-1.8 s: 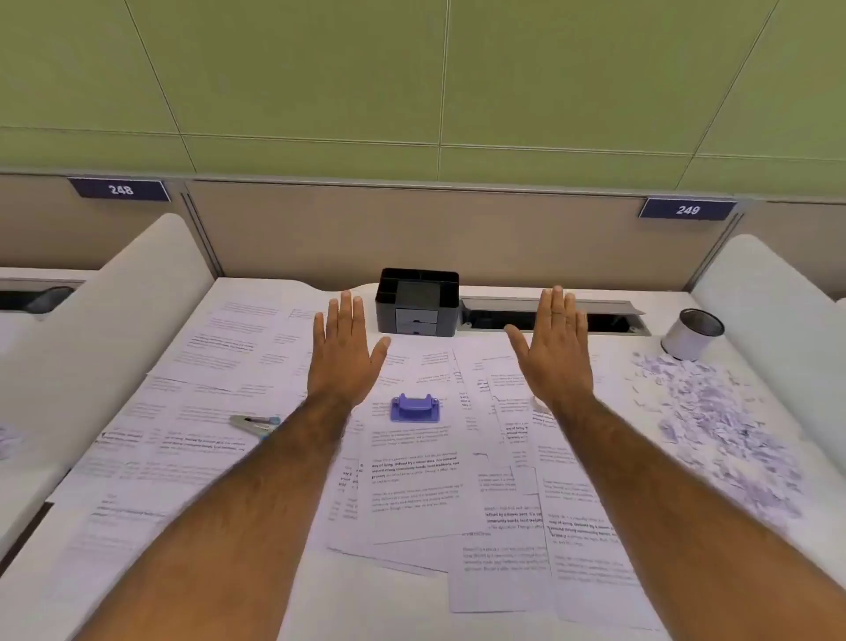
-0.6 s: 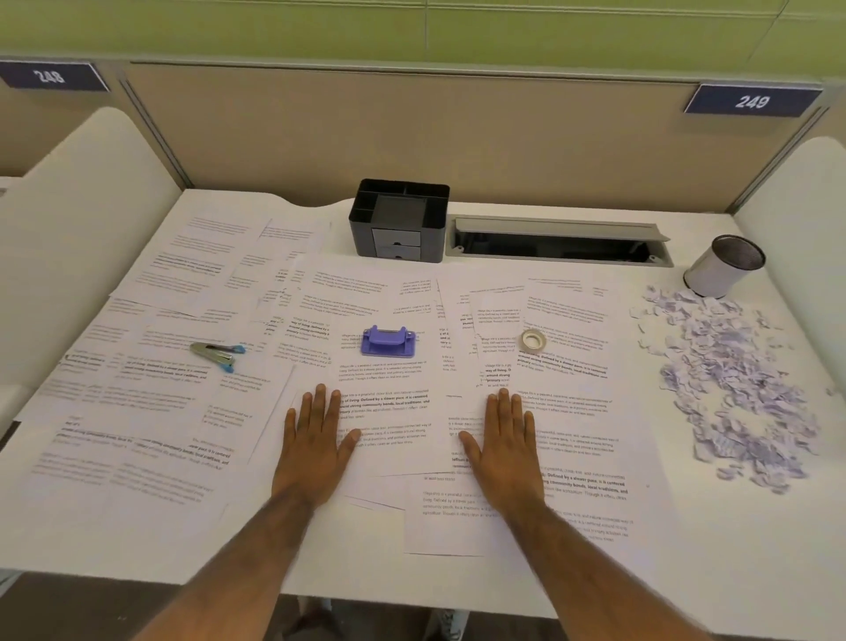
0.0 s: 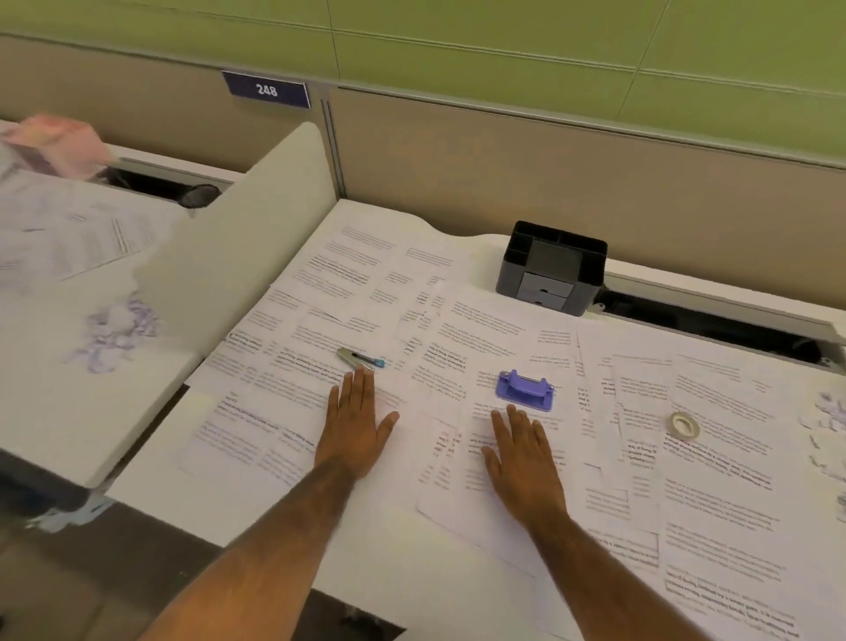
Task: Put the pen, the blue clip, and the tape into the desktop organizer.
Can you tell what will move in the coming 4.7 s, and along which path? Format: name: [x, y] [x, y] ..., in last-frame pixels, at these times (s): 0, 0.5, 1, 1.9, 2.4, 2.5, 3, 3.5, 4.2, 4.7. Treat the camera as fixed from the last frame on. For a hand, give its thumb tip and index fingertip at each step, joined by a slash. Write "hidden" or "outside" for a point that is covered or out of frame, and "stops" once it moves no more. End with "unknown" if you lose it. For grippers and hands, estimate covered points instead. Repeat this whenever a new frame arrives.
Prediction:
small grey stapler with blue tips: [360, 359] [360, 359] [357, 365] [477, 331] [541, 256] [538, 243] [520, 249] [515, 251] stops
left hand: [391, 408]/[362, 369] [342, 384]/[321, 354] [347, 393]/[323, 359] [444, 342]/[431, 313] [462, 348]/[447, 317] [464, 350]/[448, 316] [464, 352]/[450, 317] [463, 348]/[449, 316] [462, 346]/[448, 315] [479, 377]/[467, 347]
right hand: [488, 441]/[502, 406] [369, 390]/[388, 367] [355, 375]/[368, 359] [475, 332]/[487, 312] [547, 255]/[548, 236] [544, 241]/[546, 221] [522, 246]/[519, 237] [516, 254]/[510, 247] [517, 284]/[517, 271] [546, 397]/[556, 376]

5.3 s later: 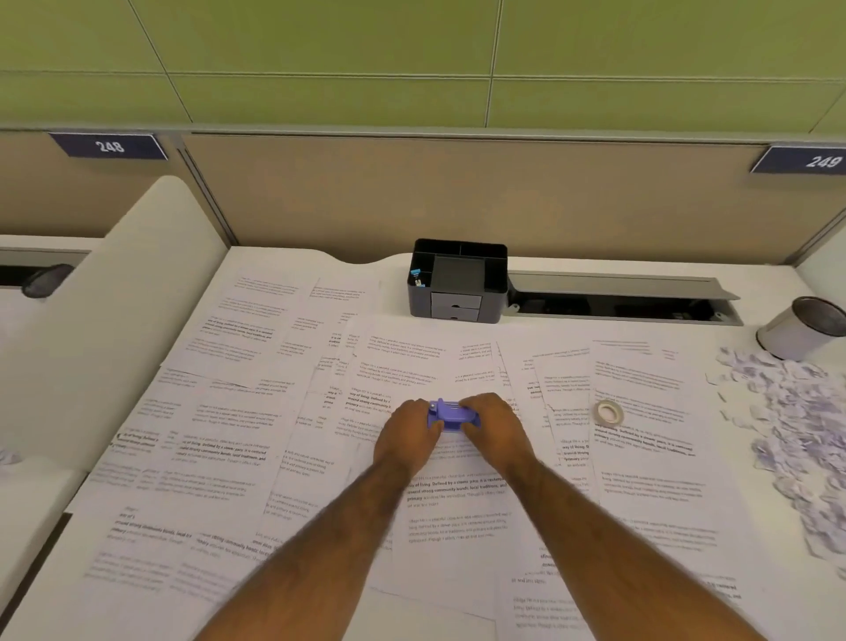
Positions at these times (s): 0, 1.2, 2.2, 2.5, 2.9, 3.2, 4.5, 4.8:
purple-blue hole punch (clip): [452, 415] [470, 367] [502, 266] [494, 277] [490, 284] [489, 286] [496, 283] [496, 283]
left hand: [437, 419]/[431, 415] [449, 357]/[456, 359] [442, 414]/[418, 379] [441, 414]/[418, 379] [440, 415]/[419, 380] [440, 418]/[418, 380] [592, 444]/[574, 396] [588, 444]/[570, 396]
right hand: [468, 425]/[461, 425] [485, 362]/[479, 347] [512, 256]/[504, 247] [508, 274]/[497, 270] [502, 279]/[493, 277] [504, 280]/[493, 279] [605, 426]/[607, 394] [611, 419]/[605, 394]

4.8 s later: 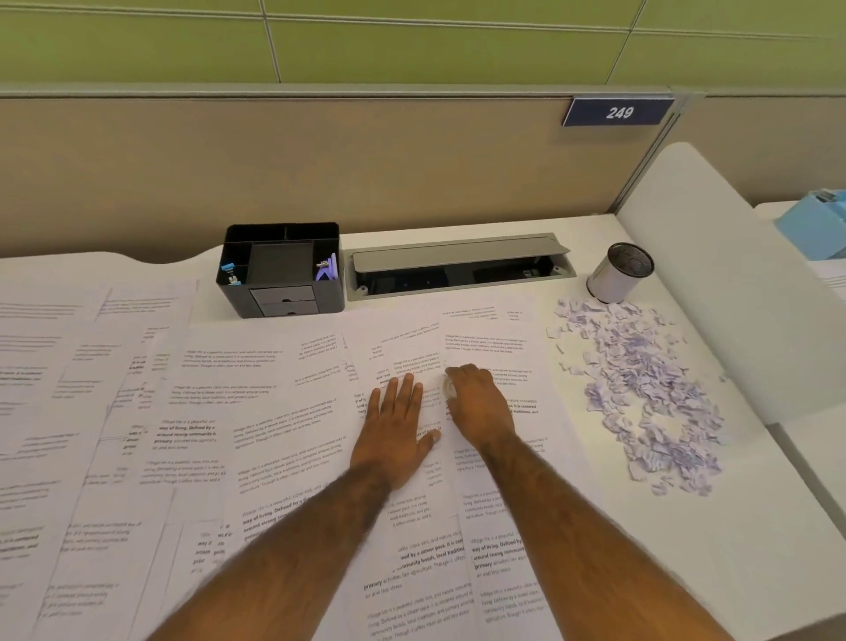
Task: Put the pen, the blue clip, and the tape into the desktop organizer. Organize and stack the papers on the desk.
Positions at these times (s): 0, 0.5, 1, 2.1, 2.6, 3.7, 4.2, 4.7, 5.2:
small roll of tape: [449, 387] [397, 371] [317, 319] [271, 268] stops
left hand: [436, 426]/[416, 379] [338, 403]/[310, 362] [234, 412]/[209, 378] [238, 410]/[206, 380] [228, 414]/[200, 379] [250, 640]/[212, 549] outside/[288, 545] [448, 532]/[419, 471] [470, 518]/[435, 460]
right hand: [457, 394]/[451, 369] [396, 373]/[394, 349] [312, 328]/[307, 308] [259, 268]/[269, 253] [265, 392]/[296, 345] [323, 608]/[366, 527] [452, 633]/[493, 545] [533, 514]/[570, 470] [532, 484]/[571, 439]

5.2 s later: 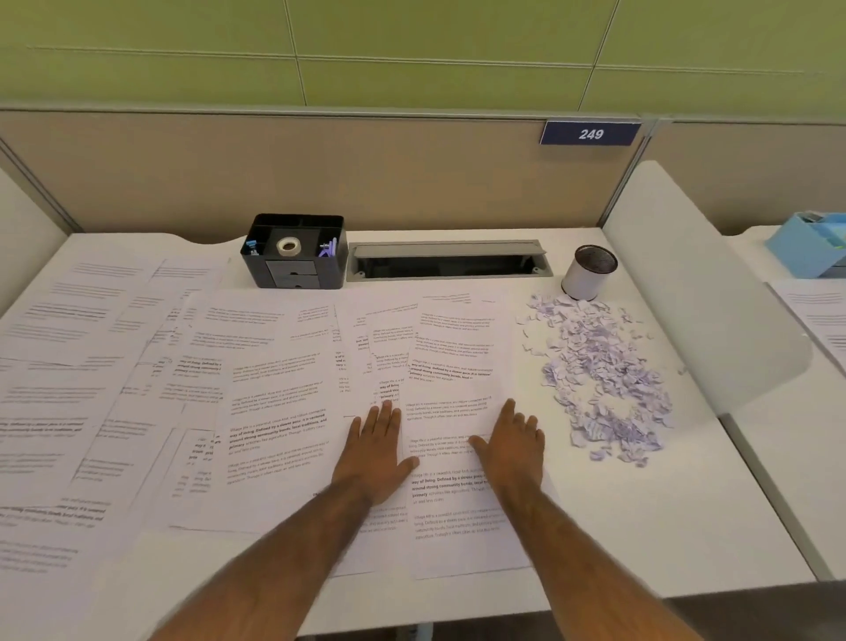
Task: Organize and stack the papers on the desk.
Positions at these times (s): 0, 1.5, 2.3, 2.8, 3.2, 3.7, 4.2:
stack of printed papers: [452, 416] [471, 407] [528, 386] [457, 397] [411, 426] [396, 372] [394, 403]
left hand: [415, 453]/[393, 404] [383, 421]/[370, 404] [396, 402]/[374, 399] [351, 344]/[394, 350] [362, 416]/[361, 412] [339, 362]/[338, 350] [335, 376]/[342, 371]
right hand: [475, 433]/[516, 400] [500, 385]/[497, 380] [562, 357]/[558, 350] [491, 378]/[486, 375] [440, 407]/[436, 403] [430, 382]/[423, 367] [424, 372]/[438, 366]

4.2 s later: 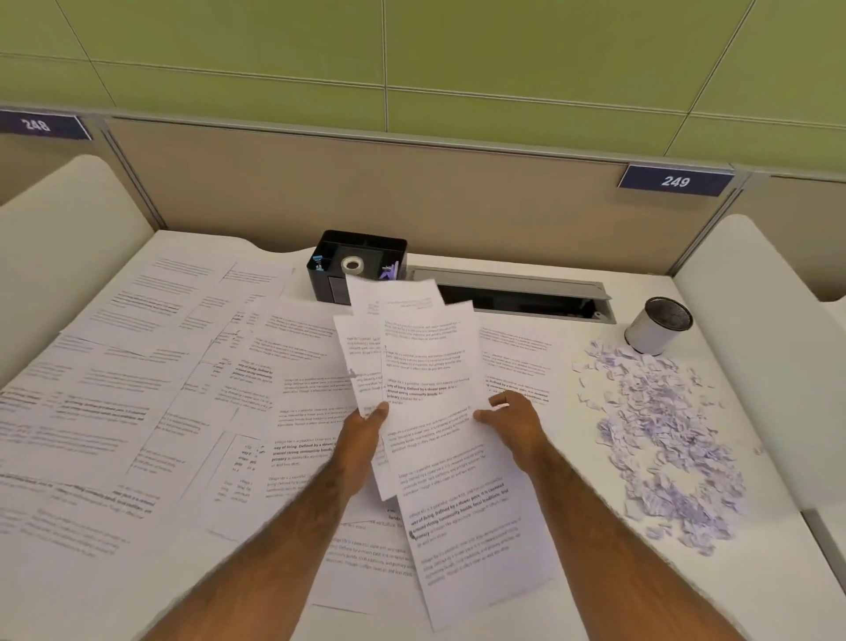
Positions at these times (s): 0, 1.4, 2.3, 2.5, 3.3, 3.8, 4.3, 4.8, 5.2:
stack of printed papers: [436, 436] [437, 453] [437, 359] [453, 285] [439, 312] [429, 358] [418, 366] [424, 370] [426, 377]
left hand: [386, 405]/[393, 400] [374, 453]/[385, 441] [393, 376]/[390, 351] [393, 329]/[391, 311] [390, 332]/[386, 325] [387, 331]/[369, 319] [374, 332]/[369, 333] [389, 353]/[376, 336] [397, 377]/[386, 360]
right hand: [475, 413]/[489, 408] [491, 389]/[491, 396] [468, 362]/[467, 346] [470, 318]/[475, 308] [462, 335]/[467, 322] [464, 342]/[478, 323] [453, 383]/[450, 351] [456, 375]/[461, 342] [461, 385]/[475, 353]

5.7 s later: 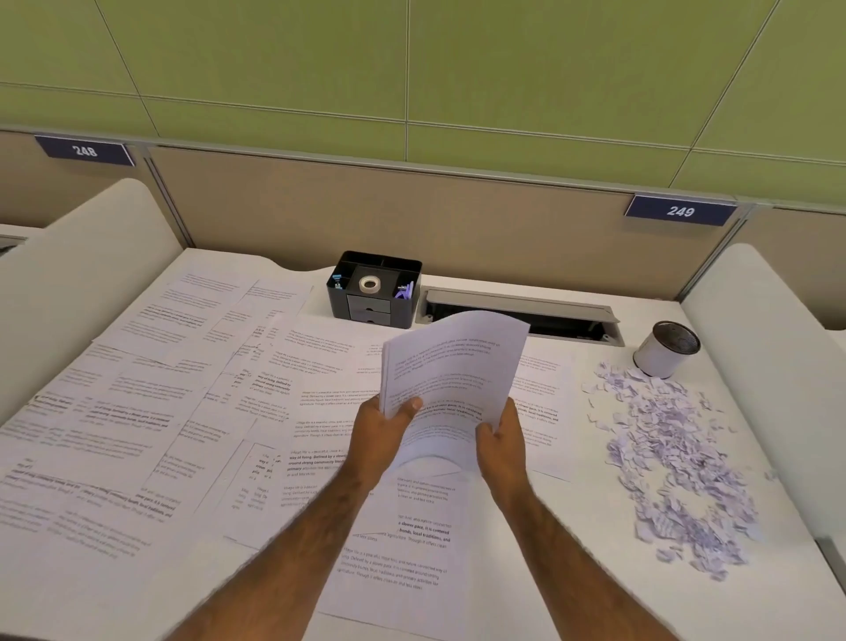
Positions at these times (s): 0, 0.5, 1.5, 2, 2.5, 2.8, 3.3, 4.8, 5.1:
stack of printed papers: [446, 390] [402, 416] [277, 437] [275, 443] [274, 433] [261, 434] [285, 442] stops
printed paper sheet: [328, 449] [328, 449] [260, 416] [206, 411] [222, 366] [186, 360] [154, 399] [201, 393] [174, 391]
printed paper sheet: [455, 459] [455, 459] [455, 459] [455, 459] [455, 459] [455, 459] [455, 459] [381, 379] [363, 384]
printed paper sheet: [537, 400] [537, 400] [537, 400] [537, 400] [537, 400] [537, 400] [537, 400] [484, 388] [512, 410]
left hand: [416, 401]/[409, 396] [375, 415]/[372, 405] [252, 434]/[254, 429] [251, 438]/[257, 432] [244, 428]/[251, 425] [244, 411]/[254, 419] [254, 433]/[263, 423] [261, 430]/[268, 423] [258, 427]/[265, 422]
right hand: [480, 425]/[486, 393] [476, 447]/[463, 441] [356, 477]/[399, 470] [354, 471]/[365, 468] [429, 418]/[424, 421] [396, 421]/[394, 425] [344, 434]/[346, 442] [445, 433]/[452, 439] [444, 441]/[444, 442]

